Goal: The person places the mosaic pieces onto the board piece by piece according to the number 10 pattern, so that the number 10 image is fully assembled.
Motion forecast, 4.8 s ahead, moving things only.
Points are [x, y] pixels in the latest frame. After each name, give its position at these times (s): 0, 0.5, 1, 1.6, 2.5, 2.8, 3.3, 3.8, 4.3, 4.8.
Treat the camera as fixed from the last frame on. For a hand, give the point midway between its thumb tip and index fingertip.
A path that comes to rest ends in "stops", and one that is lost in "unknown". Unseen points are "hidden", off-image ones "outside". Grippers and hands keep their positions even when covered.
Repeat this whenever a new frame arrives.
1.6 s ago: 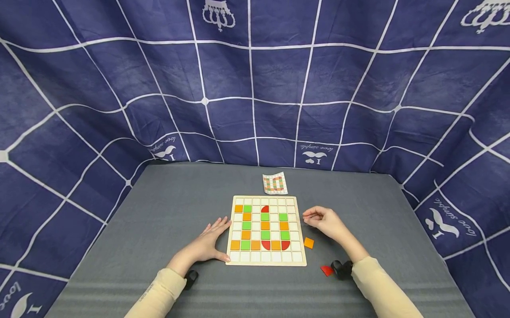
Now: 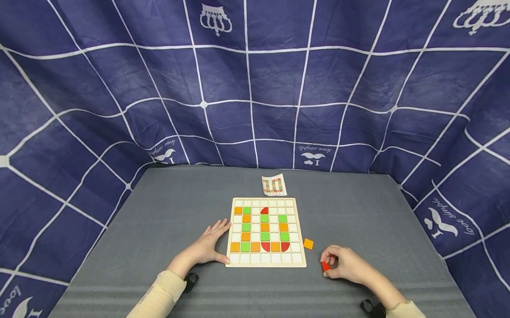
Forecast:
red quarter-circle mosaic piece: [326, 267] [307, 225] [286, 207] [282, 210] stops
orange square mosaic piece: [308, 244] [308, 244] [308, 244] [308, 244] [308, 244] [308, 244] [308, 244] [309, 245] [310, 244] [303, 223]
right hand: [320, 274] [301, 230] [278, 211] [275, 213] [297, 214] [303, 229] [306, 248] [306, 252] [308, 249] [300, 229]

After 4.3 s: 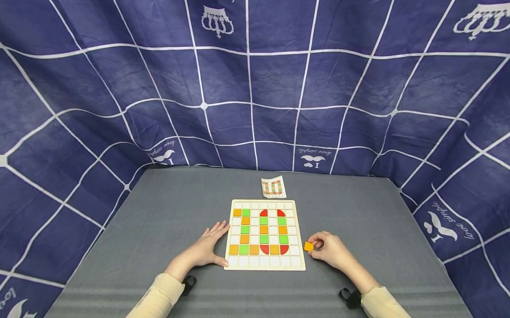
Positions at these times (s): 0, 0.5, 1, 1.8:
orange square mosaic piece: [309, 246] [302, 226] [285, 208] [272, 212]
right hand: [307, 252] [299, 232] [282, 213] [270, 215]

